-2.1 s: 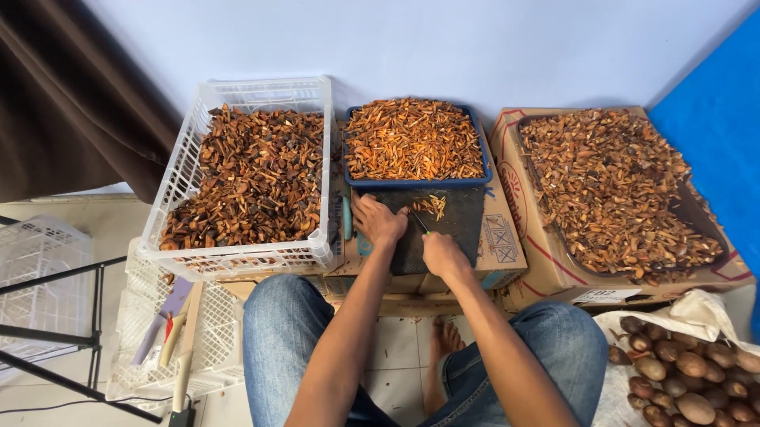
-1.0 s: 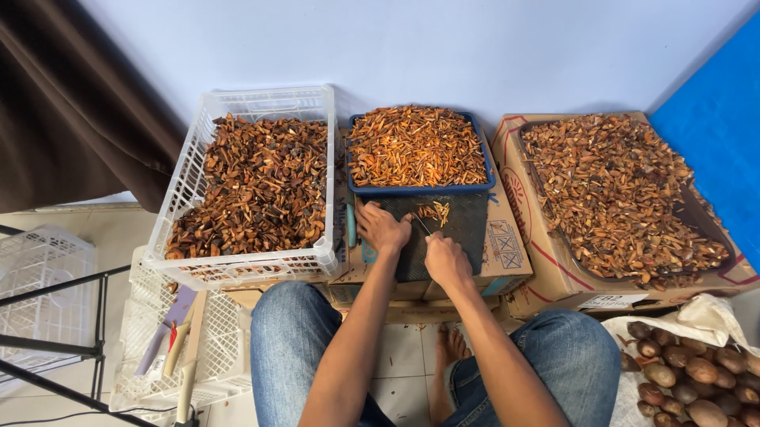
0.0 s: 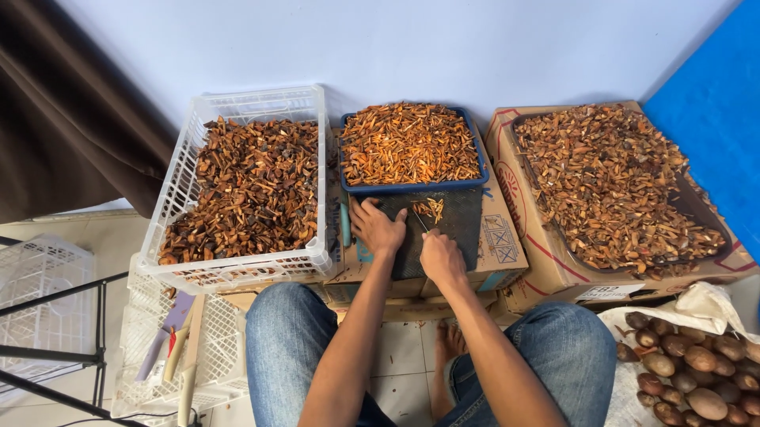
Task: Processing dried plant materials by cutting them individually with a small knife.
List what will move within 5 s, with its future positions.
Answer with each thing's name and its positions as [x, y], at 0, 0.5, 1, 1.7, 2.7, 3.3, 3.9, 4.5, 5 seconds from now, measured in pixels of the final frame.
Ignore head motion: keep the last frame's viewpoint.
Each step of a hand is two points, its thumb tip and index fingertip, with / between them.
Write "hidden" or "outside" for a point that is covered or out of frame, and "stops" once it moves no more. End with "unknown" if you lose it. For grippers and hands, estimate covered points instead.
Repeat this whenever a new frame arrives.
left hand: [406, 213]/[375, 203] [398, 212]/[395, 208] [401, 215]/[392, 201] [402, 215]/[387, 206] [401, 218]/[387, 207] [401, 218]/[388, 209] [402, 220]/[390, 209] stops

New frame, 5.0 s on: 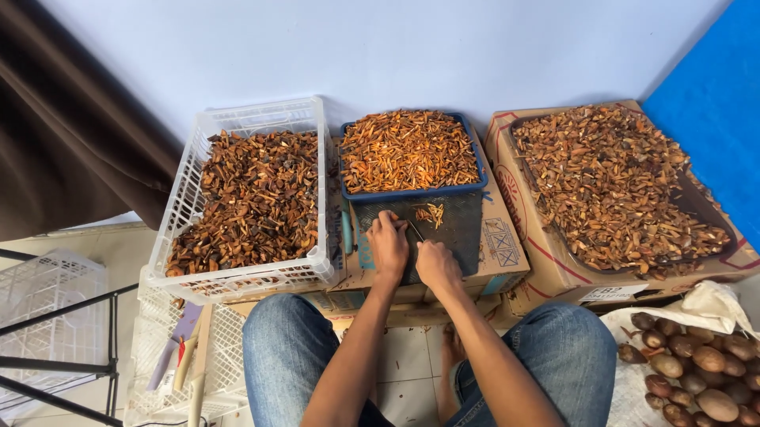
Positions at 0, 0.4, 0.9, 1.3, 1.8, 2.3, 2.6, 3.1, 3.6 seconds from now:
left hand: [407, 229]/[395, 222] [405, 230]/[396, 221] [415, 245]/[407, 240] [419, 247]/[411, 238] [405, 243]/[400, 236] [408, 244]/[403, 239] [411, 246]/[405, 241] [414, 251]/[406, 234] [411, 245]/[406, 241]
right hand: [420, 243]/[426, 259] [417, 242]/[424, 255] [420, 248]/[426, 262] [423, 245]/[429, 261] [428, 257]/[436, 275] [424, 252]/[430, 267] [423, 250]/[430, 265] [421, 251]/[428, 262] [439, 249]/[443, 268]

